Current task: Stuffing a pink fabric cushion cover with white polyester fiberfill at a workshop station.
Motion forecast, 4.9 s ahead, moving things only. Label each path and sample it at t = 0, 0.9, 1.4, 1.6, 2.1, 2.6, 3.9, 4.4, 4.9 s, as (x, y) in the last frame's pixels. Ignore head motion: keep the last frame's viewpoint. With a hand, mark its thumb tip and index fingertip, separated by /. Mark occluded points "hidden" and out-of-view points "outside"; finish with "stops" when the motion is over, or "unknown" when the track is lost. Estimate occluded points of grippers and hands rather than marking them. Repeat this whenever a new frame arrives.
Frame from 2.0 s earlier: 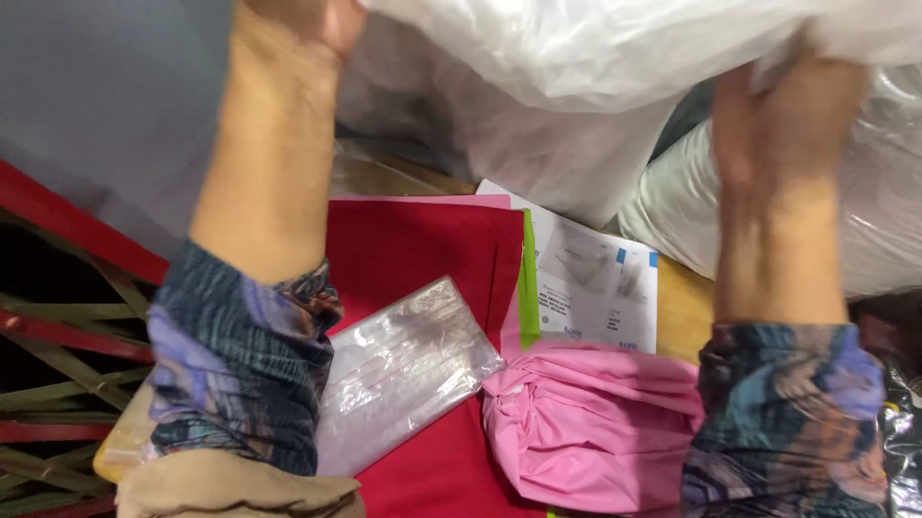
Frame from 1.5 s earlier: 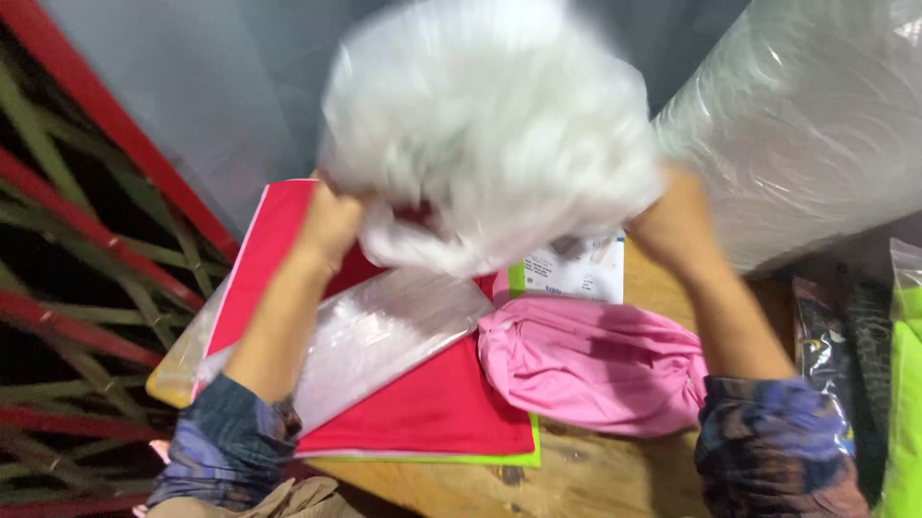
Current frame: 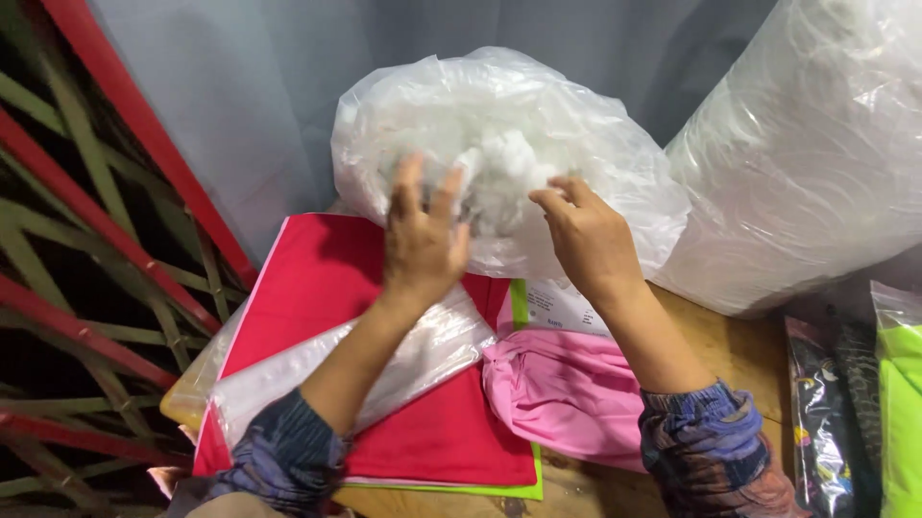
pink fabric cushion cover: (573, 396) (573, 396) (573, 396) (573, 396) (573, 396) (615, 406) (626, 453) stops
clump of white fiberfill: (504, 165) (579, 268) (591, 369) (605, 396) (584, 420) (565, 363) (582, 391) (588, 397) (553, 376)
left hand: (456, 222)/(452, 163) (550, 268)/(549, 250) (585, 392)/(597, 369) (586, 420)/(604, 388) (581, 456)/(612, 395) (573, 376)/(577, 353) (582, 402)/(588, 370) (593, 416)/(602, 381) (521, 390)/(578, 360)
right hand: (549, 215)/(533, 191) (631, 272)/(639, 252) (606, 392)/(610, 371) (626, 413)/(614, 388) (586, 435)/(579, 407) (619, 412)/(612, 394) (638, 416)/(637, 392) (648, 429)/(652, 417) (766, 419)/(774, 416)

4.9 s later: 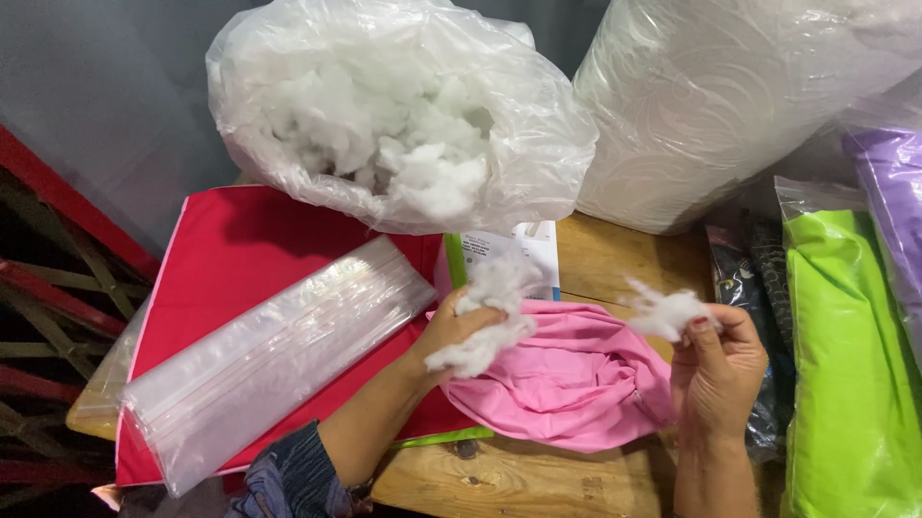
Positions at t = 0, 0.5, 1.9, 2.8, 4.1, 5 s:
clump of white fiberfill: (487, 317) (498, 325) (500, 328) (499, 345) (491, 326) (491, 316)
left hand: (456, 336)/(510, 297) (510, 326)/(510, 303) (488, 343)/(500, 335) (498, 352)/(503, 333) (488, 335)/(511, 299) (494, 323)/(489, 324)
right hand: (685, 320)/(692, 316) (584, 344)/(577, 334) (636, 346)/(644, 313) (600, 367)/(593, 331) (594, 341)/(600, 320) (533, 388)/(528, 359)

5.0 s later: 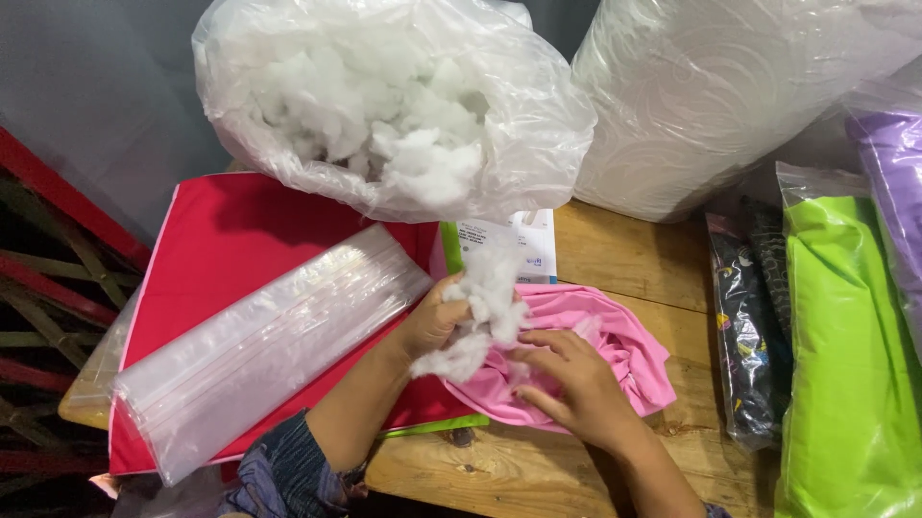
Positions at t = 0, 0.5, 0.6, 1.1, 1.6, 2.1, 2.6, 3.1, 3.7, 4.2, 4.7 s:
clump of white fiberfill: (484, 305) (507, 325) (512, 329) (531, 318) (522, 320) (511, 329) (480, 309) (490, 324) (485, 322) (489, 324) (510, 361)
left hand: (487, 312)/(482, 314) (511, 342)/(521, 298) (518, 350)/(528, 310) (509, 325)/(519, 302) (512, 321)/(519, 303) (520, 335)/(529, 312) (496, 301)/(500, 291) (501, 323)/(510, 291) (510, 328)/(513, 301) (511, 327)/(517, 297) (518, 383)/(537, 354)
right hand: (527, 377)/(522, 348) (535, 369)/(547, 321) (529, 380)/(550, 324) (594, 331)/(589, 329) (589, 334)/(596, 328) (559, 359)/(561, 343) (608, 327)/(611, 316) (598, 328)/(597, 312) (618, 328)/(627, 311) (623, 323)/(626, 311) (553, 351)/(550, 344)

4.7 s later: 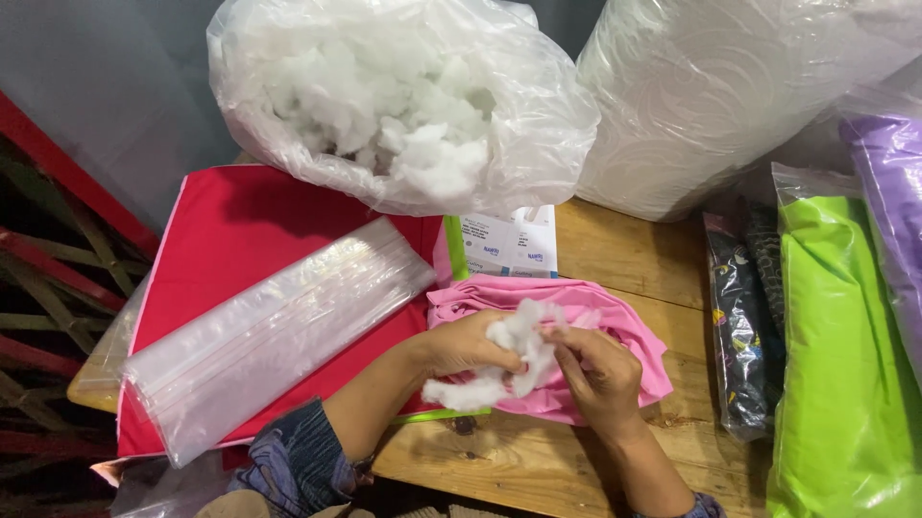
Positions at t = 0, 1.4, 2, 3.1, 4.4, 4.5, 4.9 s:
clump of white fiberfill: (513, 353) (518, 330) (511, 298) (521, 326) (529, 326) (528, 320) (521, 324)
left hand: (521, 373)/(539, 345) (523, 332)/(535, 285) (485, 269)/(484, 248) (539, 349)/(543, 306) (516, 326)/(529, 284) (517, 337)/(530, 290) (507, 306)/(516, 268)
right hand: (555, 343)/(552, 336) (548, 345)/(564, 311) (623, 317)/(635, 304) (546, 344)/(547, 337) (564, 340)/(573, 301) (545, 351)/(558, 313) (630, 318)/(646, 300)

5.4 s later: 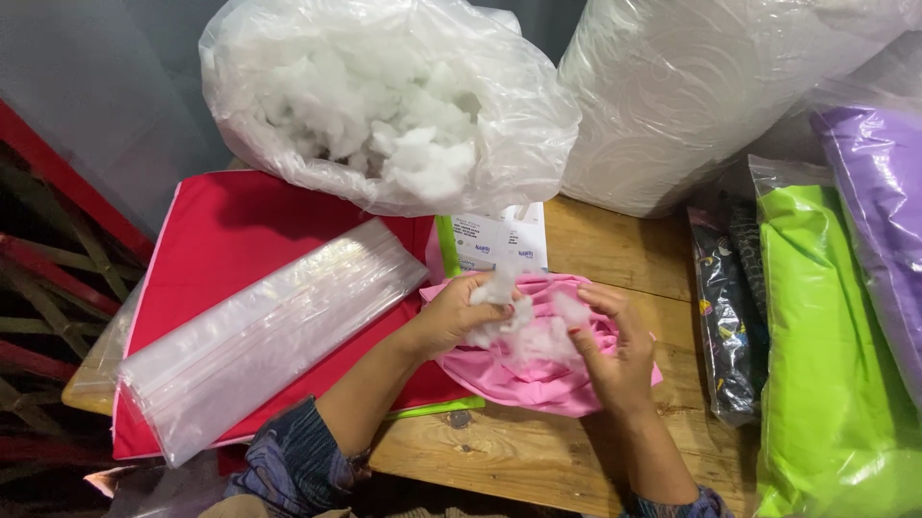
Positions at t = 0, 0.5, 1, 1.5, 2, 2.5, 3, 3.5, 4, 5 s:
clump of white fiberfill: (519, 317) (527, 317) (530, 320) (514, 329) (543, 320) (534, 323) (546, 329) (559, 321) (549, 329) (541, 324)
left hand: (507, 315)/(517, 292) (517, 325)/(518, 289) (494, 306)/(516, 278) (516, 358)/(531, 300) (508, 294)/(508, 284) (495, 311)/(512, 274) (519, 328)/(519, 312) (509, 302)/(507, 289) (535, 346)/(540, 297) (504, 304)/(515, 291)
right hand: (568, 324)/(581, 294) (583, 323)/(584, 311) (593, 314)/(604, 288) (541, 338)/(536, 318) (595, 312)/(601, 308) (589, 329)/(594, 294) (576, 320)/(576, 311) (661, 300)/(664, 297) (587, 323)/(591, 315) (577, 321)/(579, 312)

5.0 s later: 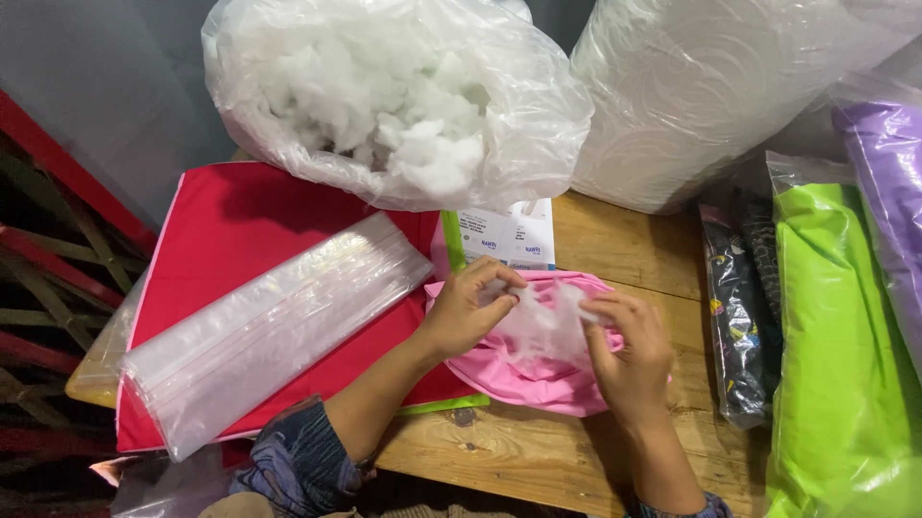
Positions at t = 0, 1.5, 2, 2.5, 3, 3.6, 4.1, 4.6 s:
clump of white fiberfill: (547, 322) (529, 340) stops
clump of white fiberfill: hidden (425, 145) (441, 157) (563, 270) (564, 287) (523, 288) (515, 285) (504, 283)
left hand: (511, 301)/(522, 289) (473, 222)/(477, 188) (434, 172)/(436, 157) (546, 270)/(552, 251) (522, 304)/(531, 245) (539, 316)/(546, 270) (518, 299)/(531, 264) (512, 287)/(518, 254)
right hand: (585, 320)/(587, 311) (498, 292)/(492, 235) (447, 177)/(450, 150) (588, 292)/(577, 237) (578, 307)/(585, 285) (539, 348)/(553, 290) (616, 307)/(633, 283) (526, 368)/(517, 346)

